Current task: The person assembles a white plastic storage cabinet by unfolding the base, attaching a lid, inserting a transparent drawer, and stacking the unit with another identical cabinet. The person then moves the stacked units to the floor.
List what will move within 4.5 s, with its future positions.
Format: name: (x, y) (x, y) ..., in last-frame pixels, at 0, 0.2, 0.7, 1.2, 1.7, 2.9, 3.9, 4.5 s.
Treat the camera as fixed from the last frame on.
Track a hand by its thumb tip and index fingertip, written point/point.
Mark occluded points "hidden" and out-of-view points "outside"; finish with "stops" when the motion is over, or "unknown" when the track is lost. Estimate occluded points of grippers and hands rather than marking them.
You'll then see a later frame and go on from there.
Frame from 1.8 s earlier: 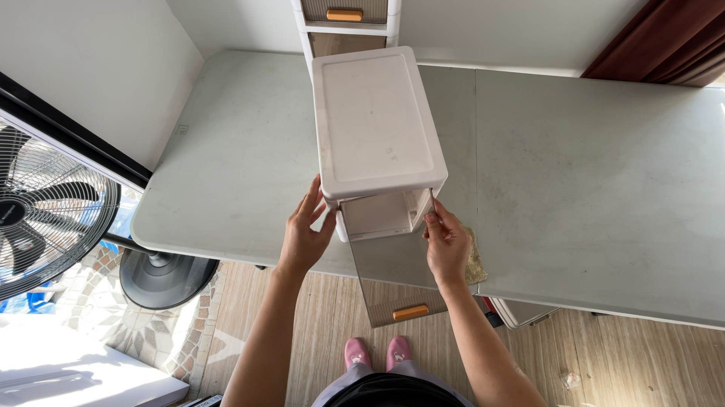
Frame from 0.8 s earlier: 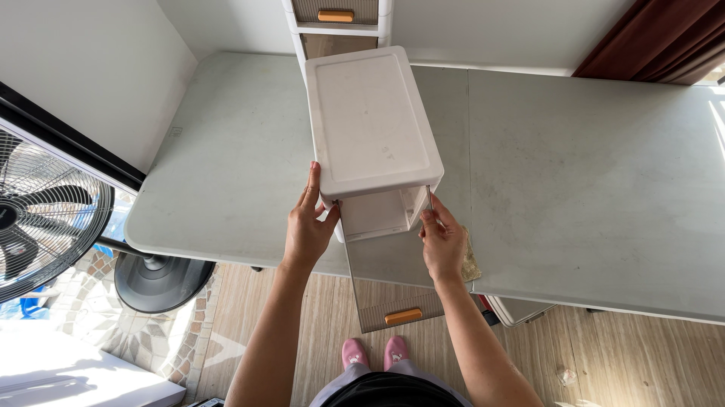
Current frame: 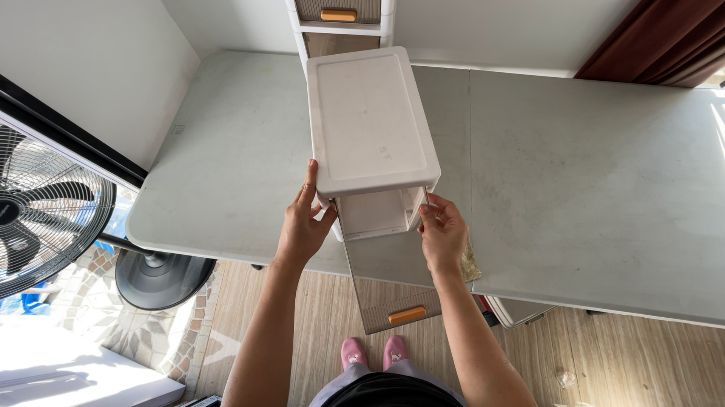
white lidded storage box: (372, 133) (373, 133) (375, 132) (379, 136) (382, 139) (381, 131) (355, 133) (350, 133)
transparent door panel with orange handle: (391, 268) (391, 265) (390, 260) (390, 258) (382, 255) (387, 260) (356, 208) (345, 210)
left hand: (339, 206)/(314, 160) (340, 207)/(316, 159) (338, 206)/(314, 157) (339, 208)/(315, 160) (340, 206)/(318, 155) (339, 201)/(315, 146) (312, 200)/(310, 168) (307, 202)/(308, 178)
right hand: (421, 205)/(424, 198) (423, 204)/(425, 201) (423, 206)/(427, 206) (424, 211)/(429, 211) (420, 218)/(425, 217) (422, 212)/(427, 210) (408, 190)/(424, 161) (389, 204)/(393, 176)

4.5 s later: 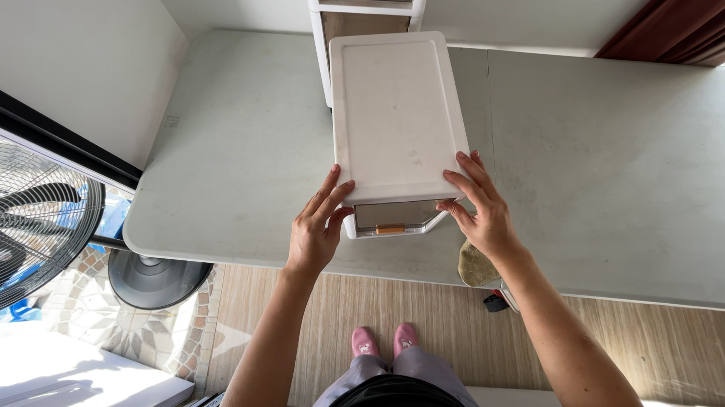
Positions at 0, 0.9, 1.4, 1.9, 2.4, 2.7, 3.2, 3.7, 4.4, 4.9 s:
white lidded storage box: (397, 130) (384, 116) (378, 117) (377, 115) (382, 129) (383, 138) (383, 142) (381, 143) (383, 146) (385, 151)
transparent door panel with orange handle: (392, 216) (388, 202) (380, 204) (379, 194) (388, 206) (385, 214) (384, 217) (380, 217) (383, 219) (382, 225)
left hand: (348, 207)/(352, 182) (337, 185)/(343, 167) (345, 150)/(325, 119) (340, 93)/(317, 67) (335, 108)/(322, 81) (337, 119)/(326, 93) (338, 124)/(325, 98) (341, 128)/(324, 101) (355, 100)/(332, 73) (357, 102)/(335, 77)
right hand: (437, 208)/(444, 177) (436, 177)/(434, 157) (425, 136)/(427, 117) (415, 79)/(425, 48) (425, 98)/(426, 67) (423, 112)/(425, 83) (423, 106)/(421, 80) (416, 81)/(414, 59) (420, 84)/(418, 63) (424, 94)/(425, 72)

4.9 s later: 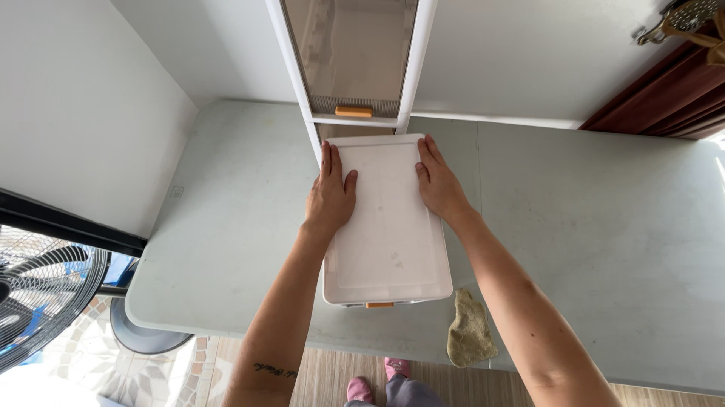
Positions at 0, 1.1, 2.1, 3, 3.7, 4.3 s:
white lidded storage box: (383, 220) (396, 218) (390, 214) (397, 196) (449, 182) (496, 153)
transparent door panel with orange handle: (381, 304) (396, 302) (395, 297) (393, 289) (429, 275) (482, 245)
left hand: (352, 172)/(329, 146) (358, 237)/(340, 207) (349, 238)/(337, 208) (343, 232)/(335, 211) (391, 213)/(375, 192) (440, 191)/(407, 179)
right hand: (421, 164)/(422, 140) (448, 228)/(449, 199) (450, 222)/(445, 194) (455, 230)/(448, 217) (509, 217)/(493, 209) (550, 194)/(524, 191)

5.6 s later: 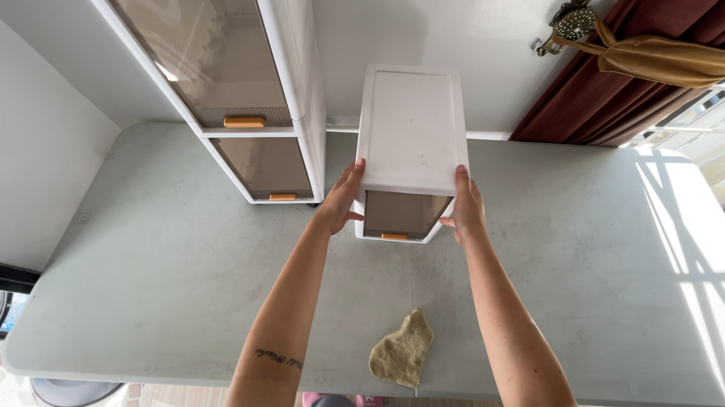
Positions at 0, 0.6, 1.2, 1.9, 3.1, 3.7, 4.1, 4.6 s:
white lidded storage box: (410, 149) (339, 240) stops
two-tier white cabinet: (240, 96) (240, 96) (234, 120) (232, 129) (204, 221) (158, 262) (54, 315) outside
white base with black wheels: (284, 203) (284, 203) (276, 230) (283, 243) (288, 313) (261, 347) (213, 377) outside
left hand: (360, 162)/(357, 162) (239, 205)/(238, 182) (189, 174)/(190, 151) (188, 192)/(182, 166) (107, 280)/(154, 257) (62, 265)/(120, 259) outside/(6, 315) outside
right hand: (461, 169)/(456, 175) (356, 214)/(365, 193) (287, 172)/(305, 146) (289, 190)/(305, 161) (293, 216)/(281, 220) (210, 223)/(206, 233) (111, 267)/(124, 276) outside

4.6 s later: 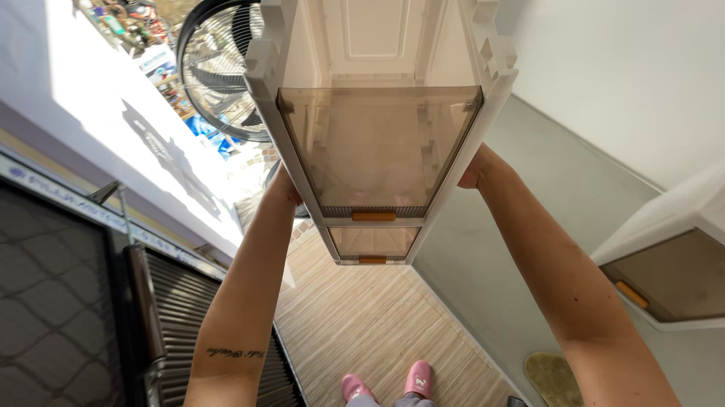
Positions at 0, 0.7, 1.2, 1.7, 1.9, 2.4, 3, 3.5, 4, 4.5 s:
two-tier white cabinet: (377, 138) (307, 156) (308, 174) (320, 175) (316, 169) (279, 182) (297, 207) (300, 221) (308, 232) (305, 235)
white base with black wheels: (373, 263) (344, 270) (404, 269) stops
left hand: (310, 142)/(324, 148) (241, 195)/(259, 189) (250, 216)/(264, 207) (268, 228)/(280, 219) (269, 232)/(281, 223) (259, 249)/(270, 241) (265, 259)/(275, 252) (278, 267)/(285, 262) (288, 271)/(295, 267) (288, 280)/(295, 277)
right hand: (436, 121)/(414, 131) (362, 113)/(346, 120) (373, 129)/(361, 135) (374, 137)/(362, 144) (368, 143)/(357, 153) (336, 157)/(328, 167) (343, 203)/(341, 212) (338, 215)/(334, 221) (338, 226)/(333, 230) (337, 229)/(332, 232)

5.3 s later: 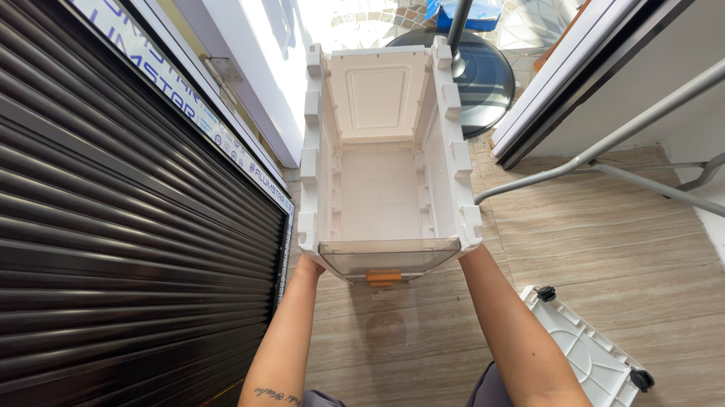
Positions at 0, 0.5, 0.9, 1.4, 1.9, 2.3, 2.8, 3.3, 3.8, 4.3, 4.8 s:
two-tier white cabinet: (385, 170) (377, 167) (366, 164) (364, 165) (369, 170) (352, 160) (328, 161) (317, 161) (326, 167) (333, 167) (348, 163)
white base with black wheels: (580, 353) (580, 353) (580, 353) (563, 336) (531, 331) (477, 259) (486, 206) (447, 223) (444, 222) (450, 227) (450, 227)
left hand: (326, 222)/(337, 215) (328, 228)/(331, 224) (329, 256)/(333, 254) (349, 258)/(338, 249) (358, 258)/(336, 236) (329, 247)/(317, 233) (301, 242)/(293, 234) (293, 241)/(276, 236) (264, 254)/(281, 252) (288, 241)/(299, 237) (297, 240)/(314, 238)
right hand: (448, 195)/(437, 184) (439, 208)/(428, 203) (451, 274)/(454, 266) (500, 333)/(492, 311) (495, 308)/(470, 277) (468, 241)/(446, 210) (453, 219)/(473, 192) (397, 273)/(425, 251) (404, 257)/(413, 253) (390, 230)/(381, 228) (389, 223)/(380, 218)

